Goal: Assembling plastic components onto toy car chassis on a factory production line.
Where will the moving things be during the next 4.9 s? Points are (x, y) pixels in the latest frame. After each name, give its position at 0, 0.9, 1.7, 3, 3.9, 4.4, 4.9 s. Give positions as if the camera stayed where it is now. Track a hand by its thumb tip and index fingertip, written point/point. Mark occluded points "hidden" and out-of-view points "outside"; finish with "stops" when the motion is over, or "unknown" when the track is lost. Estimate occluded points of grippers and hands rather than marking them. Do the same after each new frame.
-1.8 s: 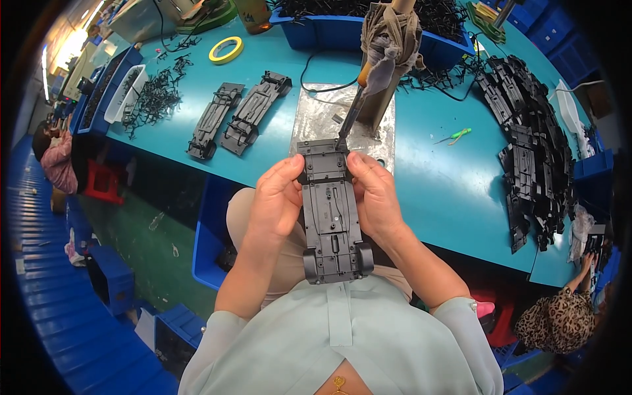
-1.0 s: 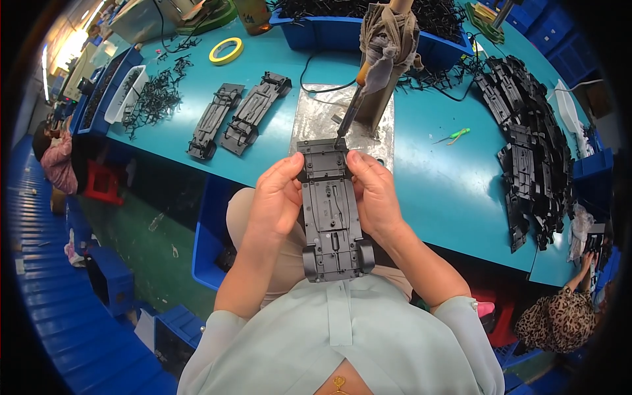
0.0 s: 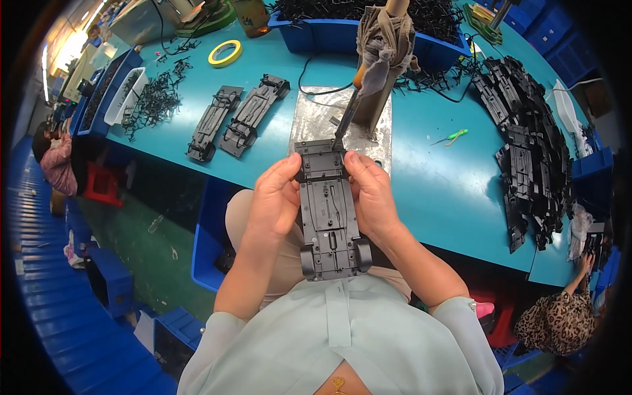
black toy car chassis: (328, 210) (322, 234) (252, 137) (177, 249) hidden hidden hidden
left hand: (292, 154)/(303, 157) (307, 197)/(307, 200) (200, 113)/(189, 112) (173, 261)/(175, 249) (285, 254)/(287, 261) (261, 234)/(263, 235) (182, 214)/(185, 206)
right hand: (350, 152)/(335, 160) (337, 192)/(337, 202) (262, 129)/(266, 143) (187, 252)/(189, 246) (242, 284)/(238, 277) (384, 242)/(382, 233) (514, 193)/(520, 175)

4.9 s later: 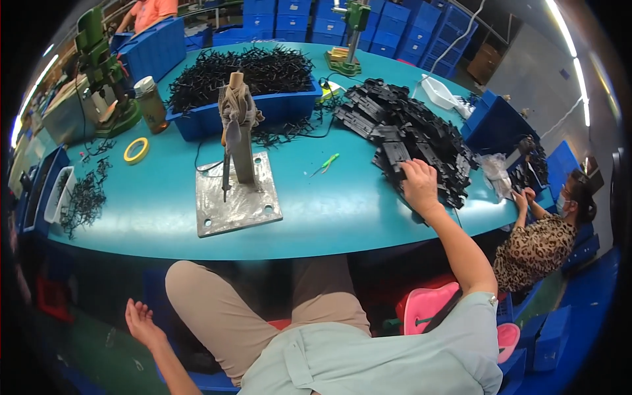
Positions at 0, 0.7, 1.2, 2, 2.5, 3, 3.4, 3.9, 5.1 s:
black toy car chassis: (403, 166) (339, 207) (311, 235) (303, 241) (303, 242) (301, 243) (299, 242) (300, 247) (298, 240)
small black plastic frame part: hidden hidden hidden (331, 157) (345, 166) (336, 200) (334, 208) (337, 243) hidden
tangle of small black plastic parts: (299, 128) (299, 128) (299, 128) (317, 161) (324, 161) stops
left hand: (129, 305)/(129, 299) (285, 231)/(295, 224) (289, 268)/(291, 262) (284, 275)/(287, 268) (282, 274)/(287, 267) (281, 276)/(286, 269) (281, 275)/(286, 267) (295, 266)/(297, 262) (283, 263)/(292, 263)
right hand: (406, 181)/(403, 164) (366, 168)/(359, 178) (312, 146)/(312, 134) (332, 145)/(334, 144) (356, 152)/(352, 153) (347, 192)/(342, 189) (347, 201)/(345, 194) (341, 242)/(334, 236) (374, 186)/(376, 181)

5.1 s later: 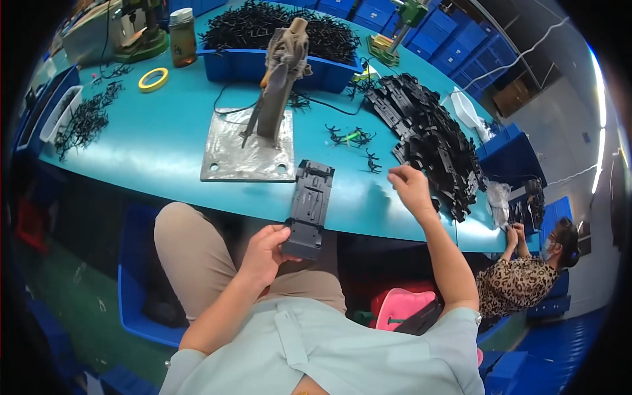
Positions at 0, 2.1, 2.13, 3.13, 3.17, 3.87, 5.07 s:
black toy car chassis: (309, 208) (314, 221) (314, 221) (322, 220) (322, 220) (316, 215) (322, 222)
small black plastic frame part: hidden (351, 204) (350, 206) (315, 257) (315, 257) (312, 259) hidden
left hand: (284, 229)/(292, 231) (297, 237)/(300, 232) (298, 237)/(301, 233) (307, 245)/(308, 240) (307, 245)/(308, 240) (303, 247)/(300, 243) (313, 244)/(316, 242)
right hand: (390, 176)/(392, 172) (361, 204)/(359, 198) (360, 206)/(359, 199) (322, 261)/(320, 254) (321, 261)/(320, 255) (324, 250)/(324, 253) (324, 258)/(327, 245)

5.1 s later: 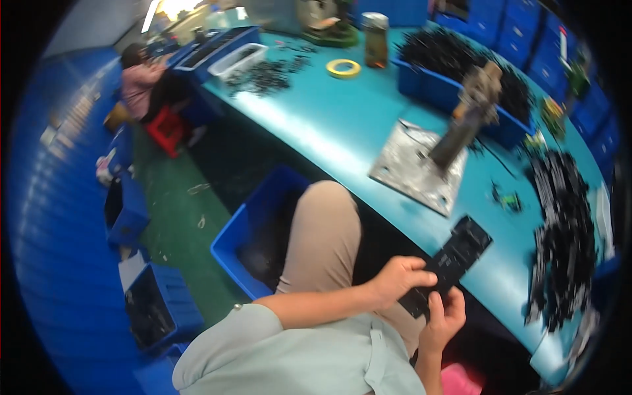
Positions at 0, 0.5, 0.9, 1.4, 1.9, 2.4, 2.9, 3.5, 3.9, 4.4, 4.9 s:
black toy car chassis: (449, 263) (452, 253) (441, 237) (444, 244) (457, 248) (456, 263) (448, 248) (444, 224) (434, 203) (427, 185) (428, 182)
left hand: (432, 278)/(435, 278) (433, 274)/(434, 271) (415, 260)/(423, 258) (419, 270)/(424, 273) (428, 276)/(438, 264) (418, 258)/(430, 239) (409, 242)/(419, 246) (401, 219)/(410, 222) (396, 186)/(407, 194) (395, 155)/(405, 168) (396, 149)/(405, 160)
right hand: (433, 295)/(441, 286) (436, 290)/(454, 277) (420, 282)/(430, 280) (425, 280)/(428, 283) (433, 277)/(443, 268) (451, 271)/(446, 262) (447, 255)/(438, 248) (439, 232)/(430, 225) (432, 206)/(422, 201) (423, 188)/(415, 182) (421, 188)/(417, 180)

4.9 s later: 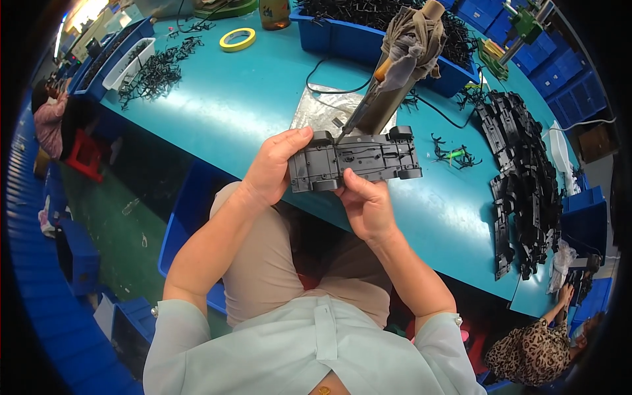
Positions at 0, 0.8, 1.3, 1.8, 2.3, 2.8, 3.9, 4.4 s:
right hand: (347, 168)/(341, 159) (345, 175)/(341, 153) (345, 177)/(340, 156) (343, 180)/(342, 157) (342, 183)/(342, 158) (341, 183)/(341, 158) (352, 175)/(341, 156) (361, 162)/(342, 155)

